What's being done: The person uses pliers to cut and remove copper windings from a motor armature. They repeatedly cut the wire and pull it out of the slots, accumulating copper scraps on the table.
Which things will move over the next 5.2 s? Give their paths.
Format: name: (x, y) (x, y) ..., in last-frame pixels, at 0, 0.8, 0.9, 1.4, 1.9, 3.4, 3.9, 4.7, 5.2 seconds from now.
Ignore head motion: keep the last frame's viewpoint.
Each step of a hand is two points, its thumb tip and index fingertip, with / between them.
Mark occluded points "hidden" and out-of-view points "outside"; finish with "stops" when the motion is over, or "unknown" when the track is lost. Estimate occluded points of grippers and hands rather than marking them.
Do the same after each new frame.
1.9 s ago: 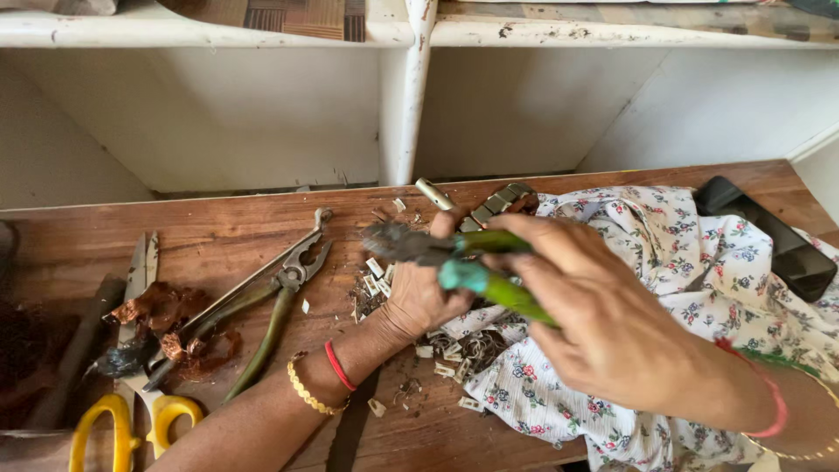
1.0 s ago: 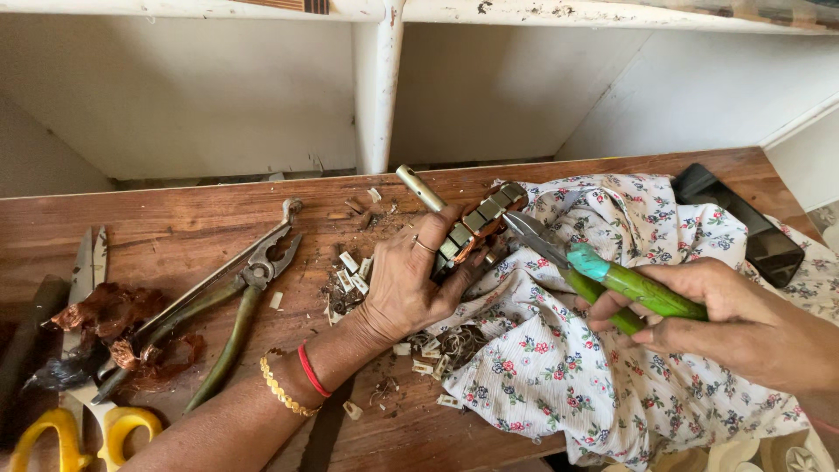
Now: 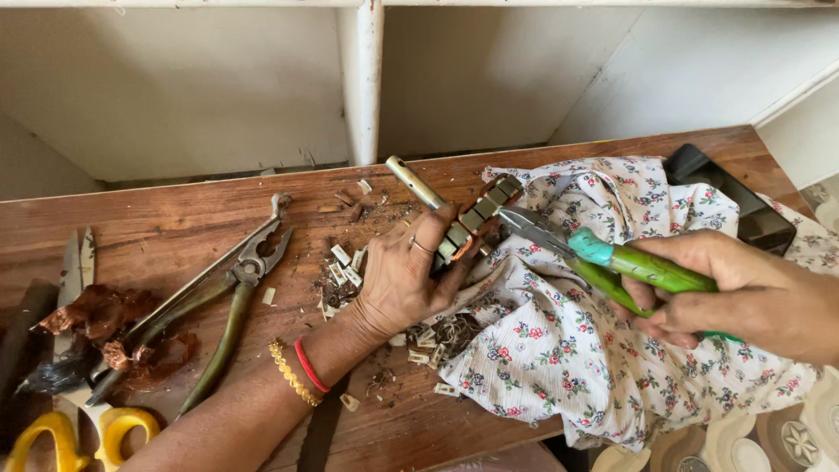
green-handled cutting pliers: (590, 256) (382, 289) (377, 285) (553, 103) (513, 145) (533, 265) (539, 270) (571, 264) (567, 296)
motor armature with copper windings and shaft: (473, 222) (473, 209) (470, 201) (468, 217) (460, 221) (444, 206) (448, 210) (462, 219) (445, 200)
left hand: (470, 259)/(453, 208) (463, 266)/(438, 206) (461, 261)/(440, 211) (452, 250)/(442, 193) (469, 239)/(446, 199) (450, 226)/(430, 195) (452, 236)/(432, 201) (450, 247)/(449, 207) (448, 221)/(425, 199)
right hand: (663, 328)/(650, 304) (471, 313)/(445, 274) (458, 297)/(433, 258) (548, 162)/(538, 122) (518, 191)/(505, 171) (582, 337)/(545, 315) (585, 337)/(549, 314) (641, 322)/(625, 307) (616, 360)/(592, 339)

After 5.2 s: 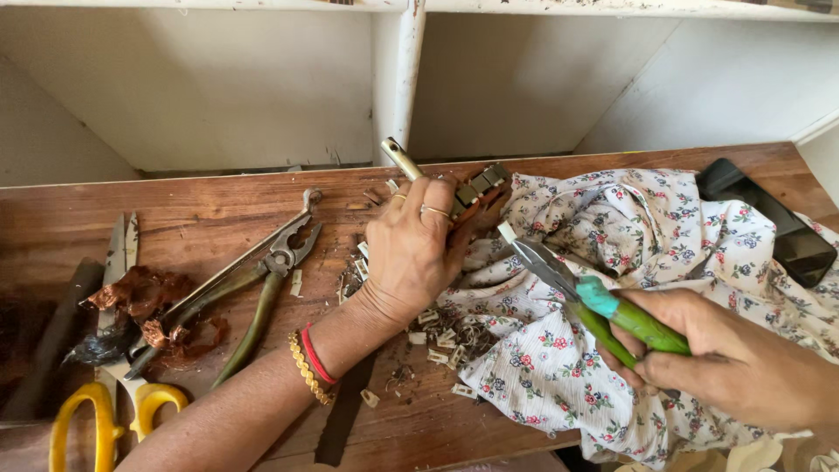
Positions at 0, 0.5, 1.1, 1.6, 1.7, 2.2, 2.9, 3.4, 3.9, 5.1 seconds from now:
green-handled cutting pliers: (587, 300) (462, 232) (469, 193) (567, 251) (566, 253) (571, 259) (596, 262) (603, 260) (582, 291) (598, 155)
motor armature with copper windings and shaft: (469, 198) (470, 213) (471, 196) (459, 197) (460, 199) (472, 206) (484, 223) (487, 224) (465, 201) (460, 199)
small white slot insert: (506, 232) (350, 240) (332, 292) stops
left hand: (471, 219)/(450, 196) (483, 252)/(476, 213) (474, 221)/(453, 186) (469, 210)/(454, 164) (470, 211)/(453, 164) (478, 223)/(463, 177) (483, 242)/(477, 204) (483, 246)/(481, 204) (468, 214)/(453, 165) (464, 210)/(447, 163)
right hand: (635, 366)/(612, 344) (545, 236)/(530, 221) (546, 206)/(533, 171) (604, 319)/(577, 312) (605, 320)/(576, 318) (615, 323)/(588, 323) (657, 312)/(628, 320) (668, 310)/(651, 316) (630, 365)/(619, 349) (590, 195)/(595, 169)

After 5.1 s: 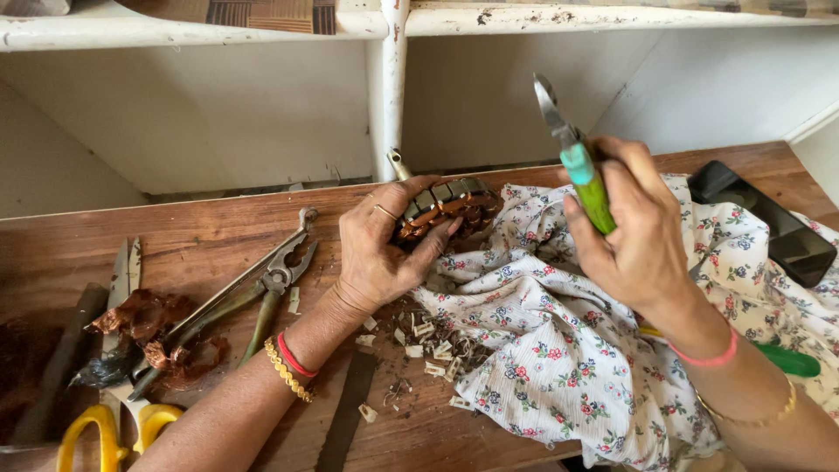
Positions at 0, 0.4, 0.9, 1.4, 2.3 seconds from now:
green-handled cutting pliers: (577, 163) (521, 152) (525, 150) (530, 147) (487, 224)
motor armature with copper windings and shaft: (444, 211) (446, 215) (468, 211) (470, 214) (435, 191)
left hand: (450, 222)/(430, 177) (443, 234)/(424, 199) (447, 239)/(436, 190) (469, 257)/(460, 215) (429, 226)/(397, 172)
right hand: (572, 202)/(576, 175) (510, 188)/(513, 177) (515, 199)/(511, 187) (525, 200)/(520, 184) (484, 245)/(491, 215)

